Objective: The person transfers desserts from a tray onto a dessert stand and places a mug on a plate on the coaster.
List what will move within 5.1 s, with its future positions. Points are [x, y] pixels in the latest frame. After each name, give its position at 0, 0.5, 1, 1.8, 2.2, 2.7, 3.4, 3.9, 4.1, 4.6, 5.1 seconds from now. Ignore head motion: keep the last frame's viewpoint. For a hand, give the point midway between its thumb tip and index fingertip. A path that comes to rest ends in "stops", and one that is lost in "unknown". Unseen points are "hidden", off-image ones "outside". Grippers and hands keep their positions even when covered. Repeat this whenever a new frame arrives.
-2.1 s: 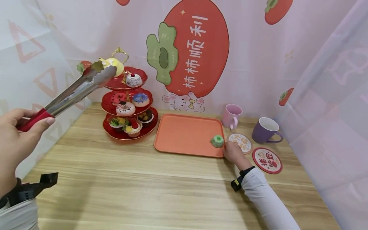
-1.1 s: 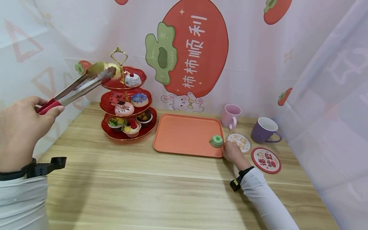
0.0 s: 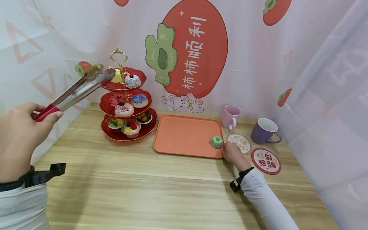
metal tongs with red handle: [74, 95] [77, 98] [93, 103] [124, 117] [133, 120] [149, 129] [167, 141] [175, 143] [177, 145] [186, 147] [192, 147]
left hand: [47, 113] [49, 119] [65, 123] [100, 132] [108, 134] [125, 140] [148, 148] [156, 150] [158, 151] [167, 152] [172, 154]

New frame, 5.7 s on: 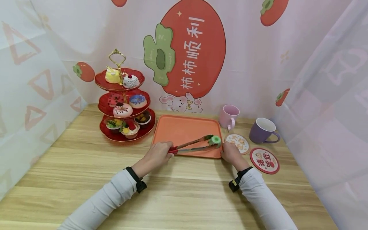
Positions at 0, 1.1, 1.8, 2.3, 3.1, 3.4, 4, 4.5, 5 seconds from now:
metal tongs with red handle: [191, 146] [181, 145] [168, 144] [162, 143] [146, 138] [142, 137] [127, 129] [112, 123] [100, 119]
green cake: [215, 141] [206, 139] [195, 135] [189, 134] [177, 125] [175, 124] [165, 111] [154, 99] [145, 91]
left hand: [170, 155] [159, 154] [147, 154] [139, 154] [122, 151] [117, 150] [104, 145] [89, 140] [76, 137]

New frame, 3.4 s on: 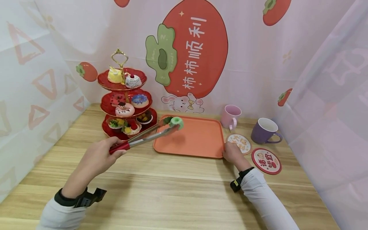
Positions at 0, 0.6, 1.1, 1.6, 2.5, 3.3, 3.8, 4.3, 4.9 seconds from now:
metal tongs with red handle: [144, 137] [129, 129] [115, 123] [102, 118] [76, 107] [70, 107] [71, 107] [72, 107] [85, 104]
green cake: [177, 123] [167, 111] [156, 98] [148, 90] [119, 76] [113, 78] [115, 82] stops
left hand: [119, 150] [106, 144] [92, 139] [79, 136] [47, 128] [43, 126] [43, 127] [45, 128] [57, 128]

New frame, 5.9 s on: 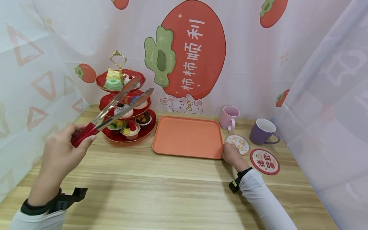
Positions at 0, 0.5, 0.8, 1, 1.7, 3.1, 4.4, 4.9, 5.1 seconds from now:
metal tongs with red handle: [112, 113] [127, 118] [133, 120] [140, 124] [154, 129] [172, 139] [172, 140] stops
left hand: [86, 133] [102, 136] [109, 137] [115, 140] [133, 141] [156, 146] [154, 147] [153, 151] [153, 155]
right hand: [221, 153] [221, 153] [221, 153] [221, 153] [221, 153] [221, 153] [221, 153] [227, 148] [230, 148]

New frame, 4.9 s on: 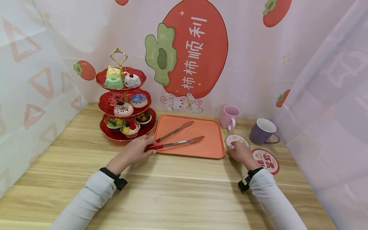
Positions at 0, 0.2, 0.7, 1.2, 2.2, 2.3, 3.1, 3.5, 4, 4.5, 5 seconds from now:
white coaster with orange characters: [237, 142] [237, 142] [237, 142] [236, 144] [237, 145] [237, 145] [239, 140] [228, 143] [210, 150] [191, 163] [185, 167]
left hand: [153, 150] [154, 154] [155, 174] [156, 188] [157, 190] [157, 190] [158, 178] [162, 171] [165, 163] [173, 161] [173, 164]
right hand: [228, 148] [230, 148] [240, 148] [241, 148] [247, 142] [247, 142] [250, 140] [240, 143] [220, 149] [201, 156] [194, 159]

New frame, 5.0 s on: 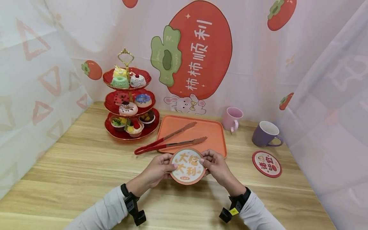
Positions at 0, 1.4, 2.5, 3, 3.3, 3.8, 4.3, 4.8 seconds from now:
white coaster with orange characters: [188, 167] [142, 162] [96, 156] [90, 161] [90, 162] [90, 162] [92, 161] [95, 160]
left hand: [176, 163] [130, 158] [83, 156] [72, 160] [71, 158] [73, 158] [77, 155] [102, 156]
right hand: [197, 159] [209, 158] [216, 166] stops

